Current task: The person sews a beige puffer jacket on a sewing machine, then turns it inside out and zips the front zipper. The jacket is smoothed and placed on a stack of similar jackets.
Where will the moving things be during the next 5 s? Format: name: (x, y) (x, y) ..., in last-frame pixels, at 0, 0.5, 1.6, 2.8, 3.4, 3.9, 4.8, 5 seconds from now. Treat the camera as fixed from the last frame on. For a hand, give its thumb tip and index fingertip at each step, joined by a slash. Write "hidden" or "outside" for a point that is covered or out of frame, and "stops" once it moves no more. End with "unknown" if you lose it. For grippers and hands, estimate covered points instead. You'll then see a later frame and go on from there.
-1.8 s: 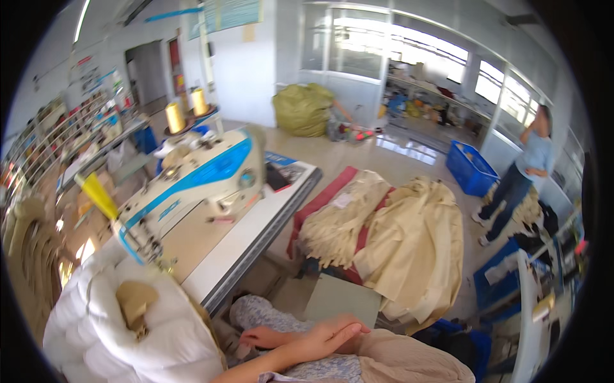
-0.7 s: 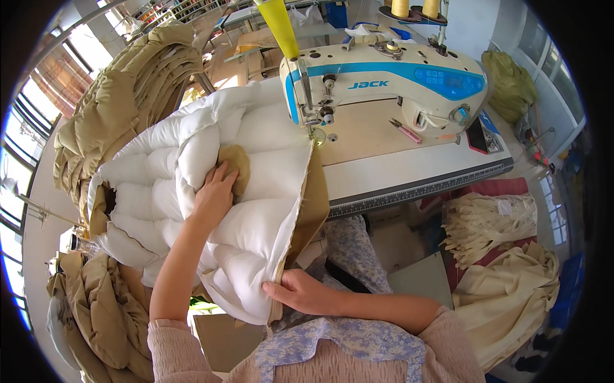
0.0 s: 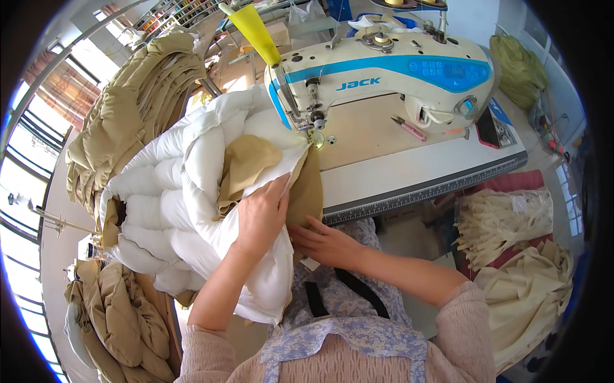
beige puffer jacket with white padding: (213, 199) (219, 195) (218, 182) (211, 190) (220, 190) (219, 189) (214, 202) (215, 201)
left hand: (286, 189)/(285, 179) (312, 211)/(321, 202) (314, 206)/(320, 198) (262, 168)/(264, 165) (310, 211)/(315, 205) (309, 197)/(317, 188) (180, 220)/(156, 208) (194, 226)/(176, 212)
right hand: (311, 250)/(299, 241) (320, 269)/(315, 264) (317, 262)/(312, 255) (314, 278)/(309, 271) (322, 284)/(313, 275) (319, 266)/(313, 259) (311, 290)/(308, 285) (301, 296)/(307, 287)

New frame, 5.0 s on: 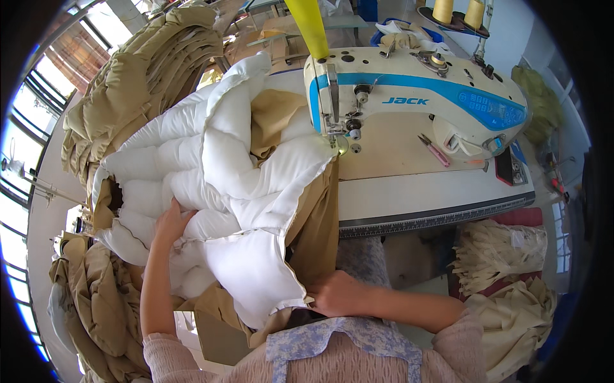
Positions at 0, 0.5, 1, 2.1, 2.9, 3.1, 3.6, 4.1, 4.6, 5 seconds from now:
beige puffer jacket with white padding: (219, 191) (172, 135) (198, 154) (214, 171) (216, 167) (218, 167) (218, 169) (220, 164) (224, 168) (227, 164)
left hand: (192, 214)/(174, 196) (62, 102)/(53, 99) (238, 310)/(255, 313) (287, 228)/(292, 210) (313, 247)/(317, 236) (314, 244)/(312, 238) (310, 207)/(325, 184) (316, 223)/(326, 209) (300, 192)/(309, 185) (300, 205)/(317, 192)
right hand: (303, 306)/(309, 296) (235, 284)/(242, 274) (223, 265)/(238, 260) (290, 299)/(290, 282) (235, 219)/(232, 209) (321, 222)/(305, 208) (326, 233)/(326, 224) (255, 172)/(268, 151) (334, 238)/(317, 217) (332, 253)/(320, 244)

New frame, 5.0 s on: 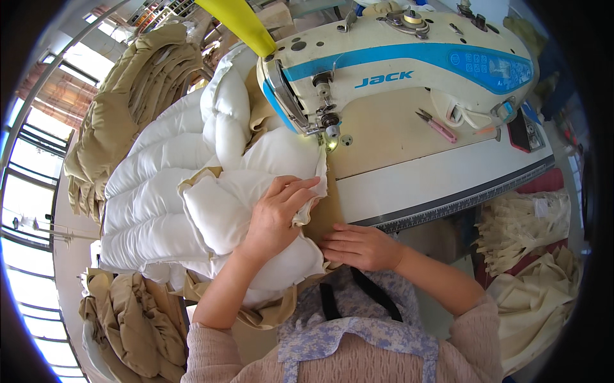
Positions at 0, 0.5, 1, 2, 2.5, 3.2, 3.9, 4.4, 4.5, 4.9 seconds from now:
left hand: (294, 214)/(310, 198) (304, 225)/(329, 209) (302, 200)/(326, 185) (303, 245)/(297, 238) (322, 251)/(327, 239) (308, 229)/(313, 212) (323, 215)/(317, 204) (321, 207)/(329, 202) (325, 210)/(328, 205) (328, 207)/(327, 203)
right hand: (338, 258)/(323, 251) (339, 269)/(325, 261) (340, 235)/(329, 230) (333, 294)/(332, 289) (330, 292)/(330, 288) (327, 290)/(331, 284) (353, 217)/(342, 208) (343, 268)/(344, 260) (343, 269)/(344, 260) (343, 265)/(341, 256)

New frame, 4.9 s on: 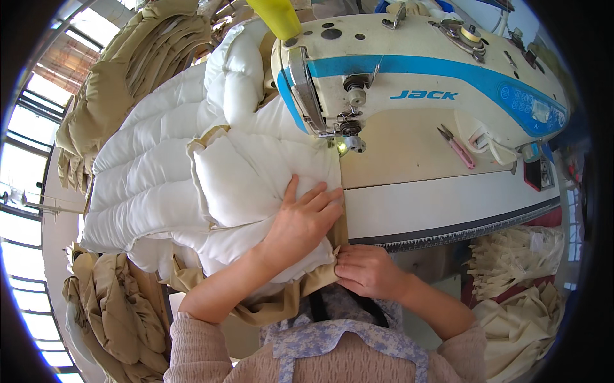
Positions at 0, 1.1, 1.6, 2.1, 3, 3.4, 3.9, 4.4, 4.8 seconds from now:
beige puffer jacket with white padding: (211, 172) (202, 172) (210, 169) (210, 171) (215, 168) (217, 168) (213, 162) (208, 161) (200, 165)
left hand: (328, 215)/(329, 212) (267, 289)/(269, 277) (318, 226)/(317, 215) (312, 226)/(313, 215) (321, 218)/(324, 210) (322, 221)/(329, 207) (325, 202)/(332, 190) (303, 194)/(312, 176) (327, 213)/(323, 191)
right hand: (337, 278)/(336, 270) (321, 264)/(322, 258) (332, 261)/(332, 254) (332, 261)/(334, 255) (361, 207)/(353, 191) (343, 249)/(343, 246) (341, 234)/(344, 231) (330, 219)/(343, 202) (339, 206)/(340, 196)

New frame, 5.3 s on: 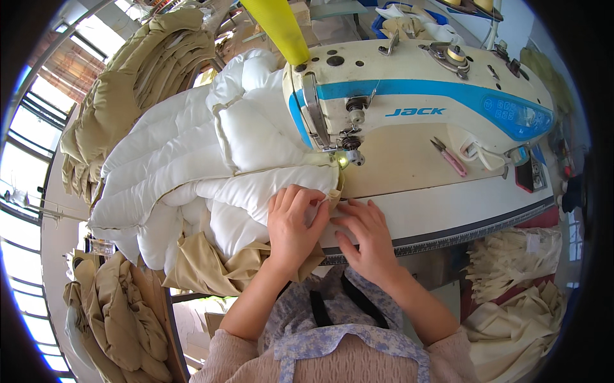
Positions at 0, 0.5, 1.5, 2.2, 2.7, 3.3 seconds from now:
beige puffer jacket with white padding: (213, 172) (219, 166) (225, 166) (224, 165) (218, 170) (217, 167)
left hand: (324, 203)/(321, 197) (304, 213)/(299, 207) (298, 210)/(294, 205) (319, 229)/(327, 221) (328, 235)/(335, 223) (329, 220)/(336, 210)
right hand: (339, 233)/(338, 219) (301, 278)/(295, 269) (347, 188)/(331, 170) (345, 192)/(334, 173) (354, 189)/(336, 170) (361, 192)/(351, 176)

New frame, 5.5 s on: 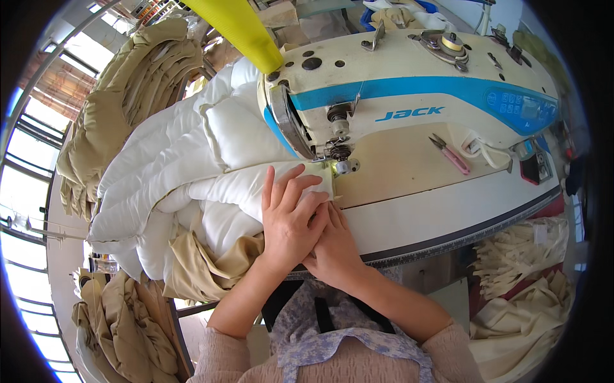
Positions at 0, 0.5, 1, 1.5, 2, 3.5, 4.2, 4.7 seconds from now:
beige puffer jacket with white padding: (203, 180) (205, 182) (206, 182) (205, 181) (205, 182) (200, 172) (196, 169) (190, 181)
left hand: (316, 202)/(317, 195) (327, 230)/(331, 219) (324, 229)/(329, 213) (322, 226)/(332, 211) (325, 228)/(331, 215) (323, 208)/(326, 195) (315, 193)/(323, 175) (315, 176)/(318, 163)
right hand: (305, 235)/(305, 211) (356, 227)/(346, 220) (355, 191)/(344, 181) (352, 189)/(336, 179) (351, 195)/(343, 188) (346, 198)/(346, 196) (354, 190)/(342, 177) (359, 184)/(342, 169)

